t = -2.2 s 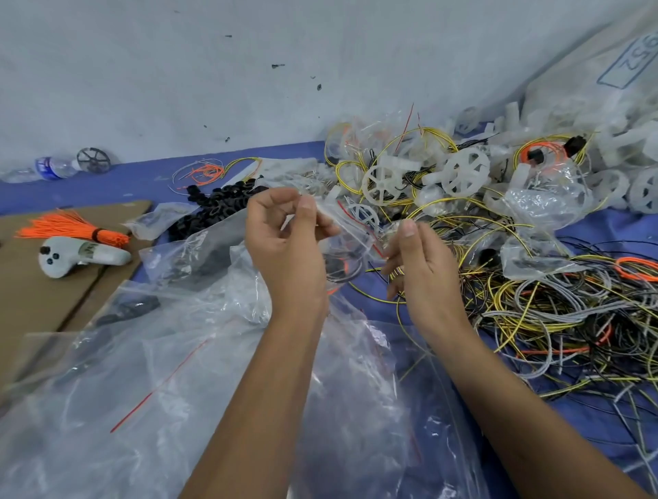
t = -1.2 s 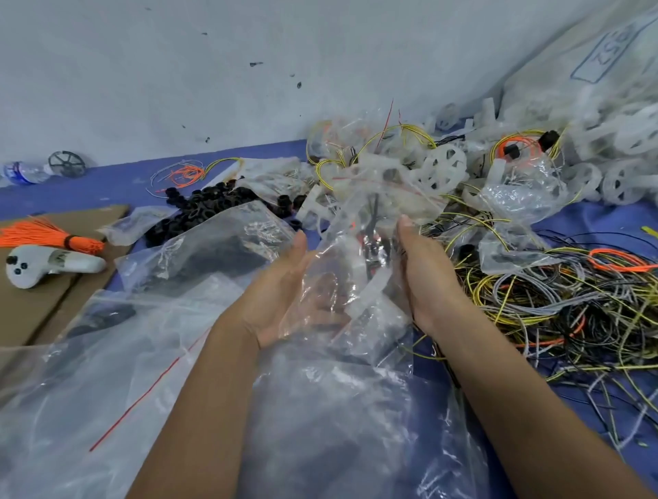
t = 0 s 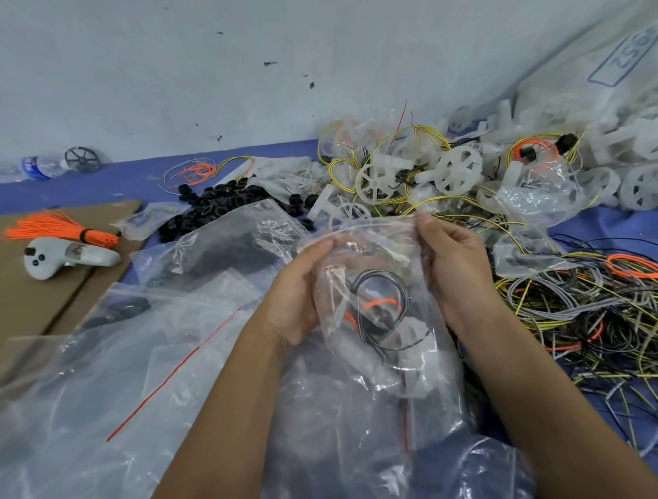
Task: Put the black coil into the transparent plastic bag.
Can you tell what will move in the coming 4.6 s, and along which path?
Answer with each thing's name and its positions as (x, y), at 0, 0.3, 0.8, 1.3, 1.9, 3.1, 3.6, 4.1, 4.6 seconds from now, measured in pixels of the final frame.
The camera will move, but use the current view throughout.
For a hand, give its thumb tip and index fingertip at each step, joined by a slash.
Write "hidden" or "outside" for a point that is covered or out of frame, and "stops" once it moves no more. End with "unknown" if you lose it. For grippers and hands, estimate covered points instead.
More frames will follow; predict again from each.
left hand: (334, 243)/(356, 244) (323, 237)/(327, 248) (309, 241)/(305, 251) (328, 274)/(320, 262) (386, 237)/(388, 227) (379, 249)/(377, 249) (379, 252)/(376, 251) (370, 252)/(372, 251) (373, 257)/(373, 256)
right hand: (416, 216)/(399, 228) (419, 214)/(410, 241) (438, 208)/(425, 231) (395, 244)/(396, 249) (413, 227)/(401, 233) (397, 239)/(393, 242) (388, 247)/(386, 247) (394, 243)/(394, 245) (382, 256)/(383, 253)

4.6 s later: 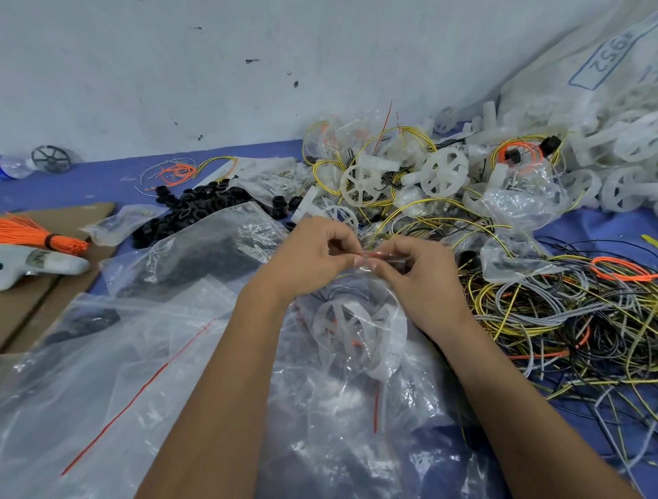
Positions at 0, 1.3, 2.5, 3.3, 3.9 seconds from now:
left hand: (359, 262)/(358, 261) (313, 253)/(314, 255) (310, 251)/(311, 251) (319, 262)/(318, 262) (325, 263)/(324, 262)
right hand: (368, 262)/(368, 258) (367, 240)/(373, 222) (324, 249)/(327, 250) (328, 257)/(328, 257) (334, 256)/(335, 255)

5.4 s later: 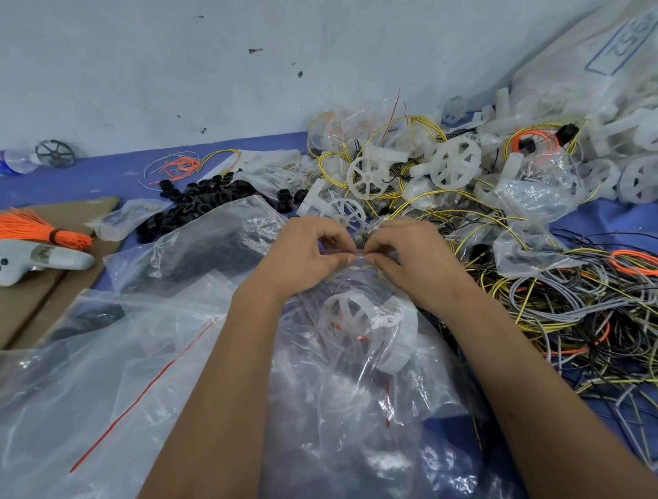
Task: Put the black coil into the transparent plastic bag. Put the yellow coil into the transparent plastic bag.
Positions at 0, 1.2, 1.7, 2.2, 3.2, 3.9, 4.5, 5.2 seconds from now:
clear zip bag filled with wheels and coils: (365, 319) (362, 312) (343, 259) (353, 142) (310, 123) stops
clear plastic zip bag: hidden hidden hidden (339, 246) (358, 225) (325, 153) (319, 277) (278, 296)
left hand: (353, 262)/(352, 259) (352, 255)/(348, 257) (311, 206)/(325, 224) (295, 144)/(310, 155) (310, 227)/(319, 227) (242, 136)/(261, 140) (309, 240)/(301, 246) (336, 241)/(326, 272)
right hand: (367, 258)/(368, 257) (373, 241)/(380, 247) (342, 271)/(348, 277) (384, 121)/(387, 119) (394, 231)/(393, 219) (319, 312)/(332, 314) (395, 220)/(358, 255) (357, 257)/(364, 276)

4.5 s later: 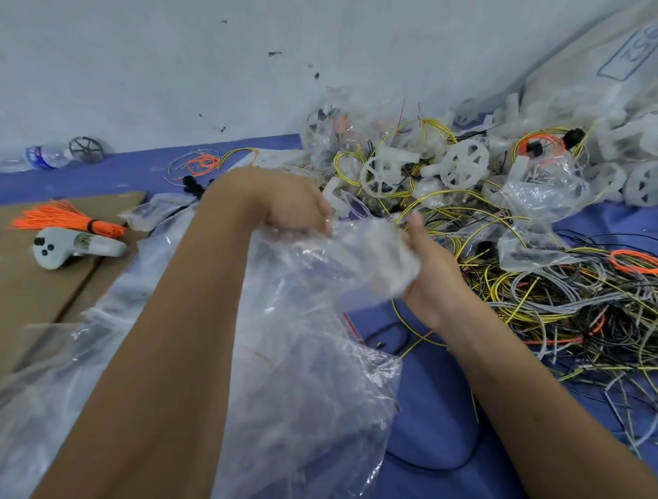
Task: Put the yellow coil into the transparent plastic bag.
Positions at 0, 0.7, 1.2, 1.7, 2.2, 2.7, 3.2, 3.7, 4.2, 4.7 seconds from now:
clear plastic zip bag: (334, 268) (296, 284) (295, 283) (296, 284) (296, 286) stops
left hand: (326, 233)/(319, 238) (350, 236)/(341, 263) (317, 241)/(320, 264) (315, 241)/(318, 263) (315, 243)/(319, 263) (309, 244)/(317, 260) (309, 242)/(316, 260) (311, 244)/(318, 260) (311, 248)/(311, 272) (348, 266)/(359, 251)
right hand: (406, 217)/(370, 249) (369, 250)/(376, 268) (357, 295)/(366, 293) (379, 236)/(383, 268) (361, 261)/(372, 277) (353, 335)/(345, 293) (377, 316)/(350, 285) (398, 252)/(380, 245) (382, 235)/(383, 240) (349, 232)/(310, 211)

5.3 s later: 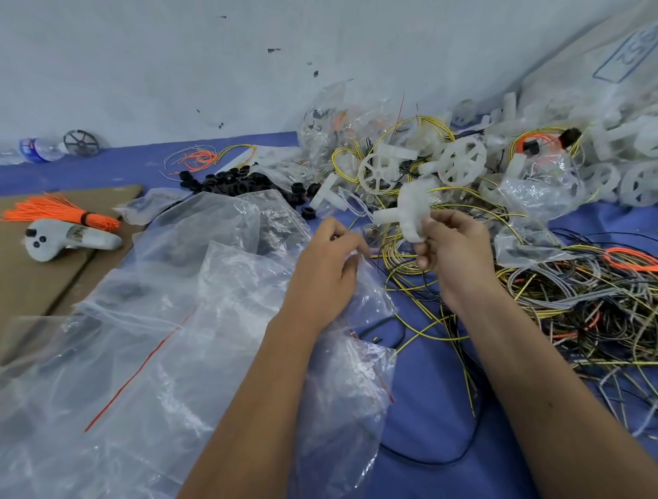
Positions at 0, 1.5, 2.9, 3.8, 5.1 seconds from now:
clear plastic zip bag: (293, 286) (304, 279) (298, 273) (296, 277) (292, 271)
white plastic spoked wheel: (411, 211) hidden (268, 274) stops
small grey wire coil: (356, 205) (356, 205) (356, 205) hidden (385, 258)
left hand: (348, 256)/(366, 255) (379, 235)/(385, 223) (364, 234)/(372, 226) (341, 259)/(343, 260) (341, 246)/(358, 237)
right hand: (424, 222)/(425, 221) (361, 265)/(363, 276) (364, 244)/(348, 243) (350, 226)/(337, 210) (401, 247)/(394, 253)

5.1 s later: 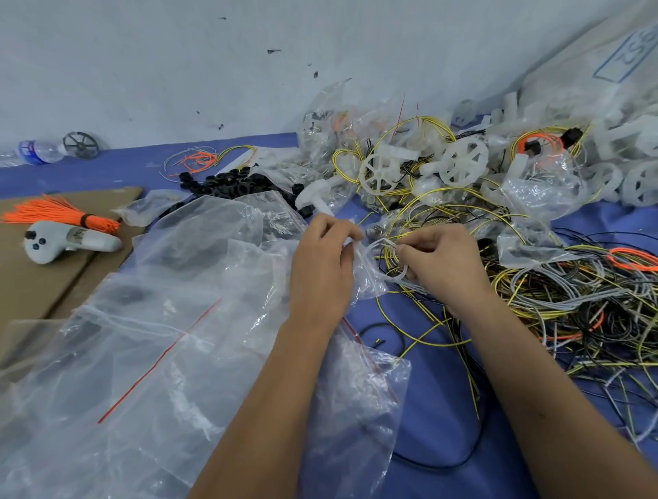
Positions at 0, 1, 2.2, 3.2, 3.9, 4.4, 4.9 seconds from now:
clear plastic zip bag: (293, 273) (310, 273) (284, 275) (293, 270) (315, 271) (310, 274) (304, 273)
white plastic spoked wheel: (317, 196) (317, 196) (317, 196) (374, 251) (312, 273) (301, 273) (301, 273)
left hand: (342, 247)/(360, 238) (379, 244)/(391, 233) (332, 262)/(354, 254) (342, 230)/(354, 215) (392, 238)/(398, 226) (383, 240)/(390, 225) (367, 246)/(374, 235)
right hand: (402, 248)/(396, 254) (366, 274)/(366, 275) (327, 225)/(314, 217) (375, 251)/(384, 246) (376, 257)/(368, 257) (364, 265)/(359, 275) (395, 271)/(364, 263)

